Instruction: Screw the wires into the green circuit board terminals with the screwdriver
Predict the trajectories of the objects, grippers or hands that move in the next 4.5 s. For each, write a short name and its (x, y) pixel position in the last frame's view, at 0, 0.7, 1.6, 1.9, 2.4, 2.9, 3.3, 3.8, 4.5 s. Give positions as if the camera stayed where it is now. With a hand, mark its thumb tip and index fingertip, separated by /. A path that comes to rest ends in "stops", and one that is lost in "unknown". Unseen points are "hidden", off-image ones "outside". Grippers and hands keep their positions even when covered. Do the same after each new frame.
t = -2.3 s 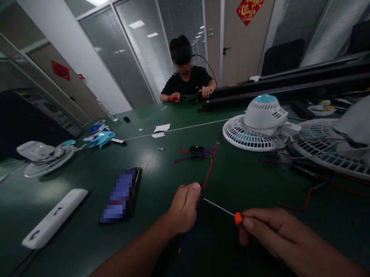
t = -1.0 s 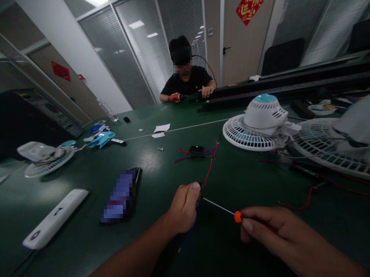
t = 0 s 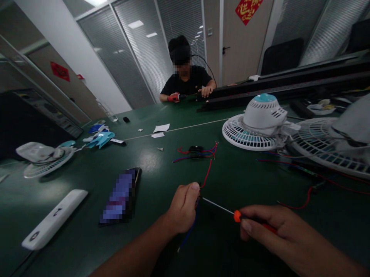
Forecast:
right hand: (238, 222)/(245, 242) (248, 213)/(241, 234) (241, 215)/(243, 239) (243, 217)/(243, 238) (242, 218)/(243, 240) (241, 220)/(242, 238) (239, 219)/(242, 238) (239, 222)/(238, 236) (238, 222)/(236, 232)

